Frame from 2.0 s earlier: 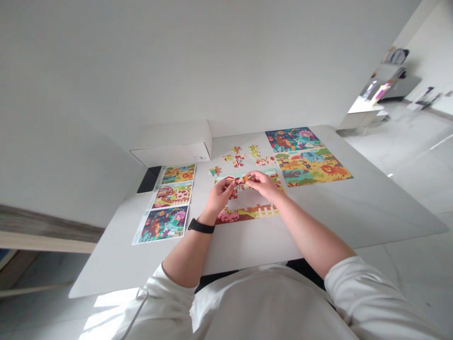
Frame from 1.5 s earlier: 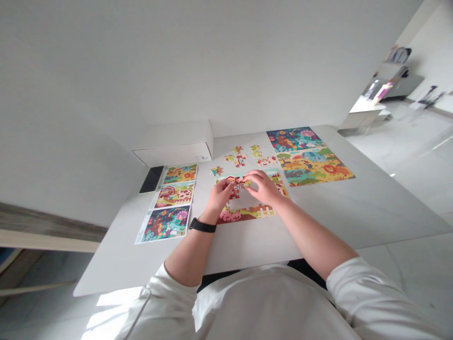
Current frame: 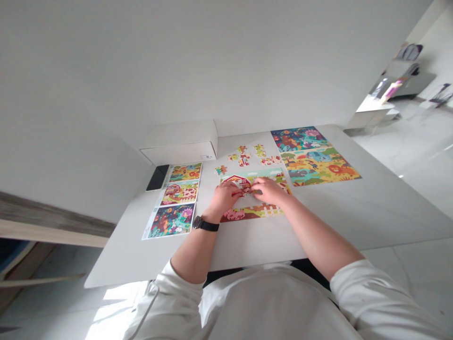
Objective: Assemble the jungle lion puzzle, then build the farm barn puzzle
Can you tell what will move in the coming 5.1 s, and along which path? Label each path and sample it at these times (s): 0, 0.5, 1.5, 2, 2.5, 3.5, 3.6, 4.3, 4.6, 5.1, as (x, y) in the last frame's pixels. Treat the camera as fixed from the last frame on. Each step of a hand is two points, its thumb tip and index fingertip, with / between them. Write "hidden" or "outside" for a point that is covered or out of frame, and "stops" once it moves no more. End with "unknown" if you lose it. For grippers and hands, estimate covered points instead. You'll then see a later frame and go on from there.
left hand: (240, 194)/(243, 194) (241, 194)/(245, 194) (236, 186)/(240, 182) (235, 190)/(233, 179) (241, 212)/(237, 181) (212, 177)/(213, 171) stops
right hand: (253, 194)/(249, 193) (254, 194)/(249, 193) (268, 179)/(259, 176) (279, 182)/(277, 177) (279, 191)/(274, 179) (266, 180)/(262, 177) (260, 182)/(257, 179) (251, 165)/(248, 161) (248, 167)/(244, 163) (247, 165)/(245, 160)

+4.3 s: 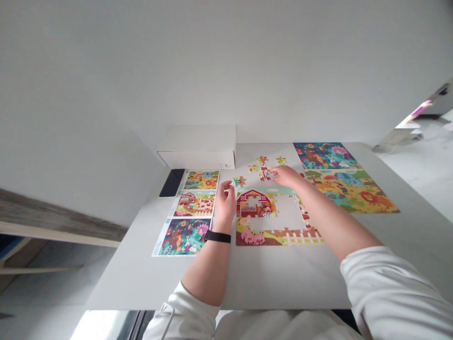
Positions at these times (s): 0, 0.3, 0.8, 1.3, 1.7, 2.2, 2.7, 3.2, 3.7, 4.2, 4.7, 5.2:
red barn puzzle piece: (265, 175) (264, 174) (265, 174) (280, 189) (274, 201) (276, 206) (266, 201) (266, 203) (265, 202) (270, 185) (254, 198) (252, 202)
left hand: (231, 187)/(231, 183) (230, 186)/(229, 183) (232, 186)/(232, 180) (240, 187)/(238, 182) (263, 199)/(259, 194) (275, 214)/(269, 198) (262, 203)/(256, 202) (264, 203)/(257, 203) (268, 204)/(259, 204) (237, 191)/(235, 184) (241, 197)/(244, 192) (242, 203)/(248, 199)
right hand: (272, 179)/(268, 174) (268, 180)/(263, 175) (267, 178)/(266, 173) (278, 192)/(281, 188) (275, 204)/(277, 199) (278, 202)/(278, 195) (273, 203)/(273, 194) (273, 209)/(268, 203) (275, 209)/(266, 199) (275, 192)/(271, 185) (263, 201)/(257, 199) (259, 203)/(254, 200)

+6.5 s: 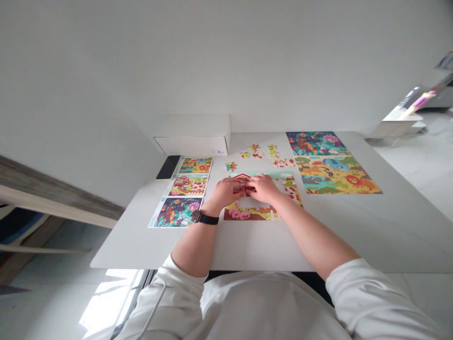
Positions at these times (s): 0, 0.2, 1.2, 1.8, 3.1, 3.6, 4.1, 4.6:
brown-spotted cow puzzle piece: (290, 161) (290, 161) (290, 161) (290, 161) (290, 161) (294, 160) (281, 175) (277, 183)
left hand: (242, 192)/(246, 187) (241, 191)/(245, 187) (231, 180)/(236, 178) (238, 183)/(240, 181) (234, 181)/(239, 179) (235, 180)/(239, 178) (266, 177)/(263, 171) (276, 186)/(268, 186)
right hand: (247, 191)/(244, 188) (247, 192)/(243, 188) (291, 188)/(290, 183) (291, 188)/(290, 183) (293, 164)/(290, 158) (293, 162)/(295, 159) (283, 173)/(282, 168) (280, 182)/(280, 180)

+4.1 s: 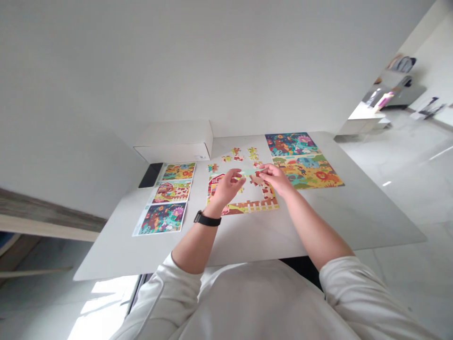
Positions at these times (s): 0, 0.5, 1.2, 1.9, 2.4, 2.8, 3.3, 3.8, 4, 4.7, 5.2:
brown-spotted cow puzzle piece: (256, 177) (253, 184) (255, 185) (260, 192) stops
left hand: (243, 180)/(241, 174) (253, 187)/(247, 187) (253, 188)/(249, 190) (245, 187)/(245, 182) (247, 192)/(249, 186) (252, 198)/(257, 196) (256, 203)/(262, 202) (256, 205)/(263, 204) (256, 206)/(262, 204) (215, 170)/(214, 171) (194, 173)/(196, 174)
right hand: (258, 175)/(259, 170) (256, 183)/(258, 181) (257, 184)/(257, 182) (258, 192)/(259, 189) (260, 194)/(258, 190) (262, 192)/(258, 189) (265, 193)/(262, 191) (264, 194)/(261, 191) (262, 195)/(259, 192) (266, 183)/(263, 181) (261, 174)/(259, 174)

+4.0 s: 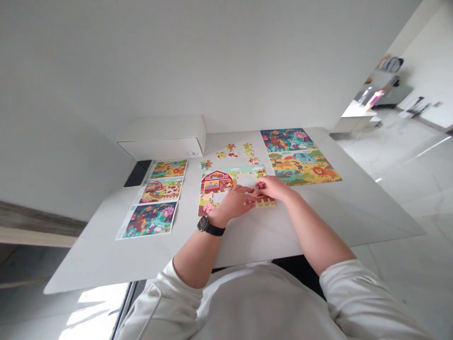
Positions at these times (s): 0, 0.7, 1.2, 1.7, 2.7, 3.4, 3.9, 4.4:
brown and cream puzzle piece: (234, 154) (234, 154) (234, 154) (233, 155) (251, 167) (249, 177) (254, 175) (255, 181)
left hand: (252, 204)/(258, 202) (208, 166)/(207, 168) (185, 170)/(187, 170) (178, 172)/(180, 172) (242, 176)/(238, 176) (245, 179)/(240, 181) (239, 182)/(239, 176) (244, 192)/(246, 183)
right hand: (259, 192)/(256, 189) (262, 180)/(259, 178) (257, 170)/(255, 170) (236, 156)/(235, 152) (250, 174)/(255, 174) (253, 176)/(255, 175) (256, 178)/(257, 175) (256, 183)/(256, 181)

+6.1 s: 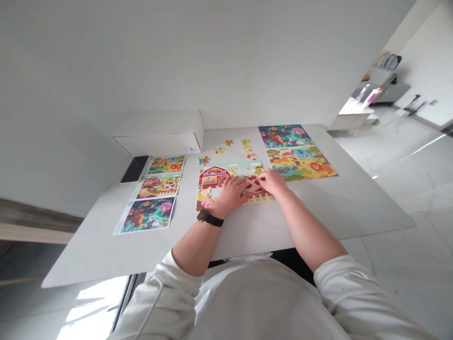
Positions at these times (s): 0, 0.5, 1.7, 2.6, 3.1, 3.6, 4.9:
yellow-green and red puzzle piece: (251, 157) (251, 157) (250, 156) (246, 162) (239, 172) (239, 172) (239, 179)
left hand: (250, 195)/(252, 186) (239, 178)/(239, 172) (229, 179)/(234, 174) (231, 174)/(235, 167) (235, 177)/(237, 171) (230, 173)/(233, 168) (232, 185)/(235, 174)
right hand: (259, 180)/(255, 181) (256, 183)/(255, 182) (252, 161)/(253, 158) (249, 161)/(251, 155) (242, 171)/(243, 166) (243, 170)/(244, 169) (245, 181)/(240, 181)

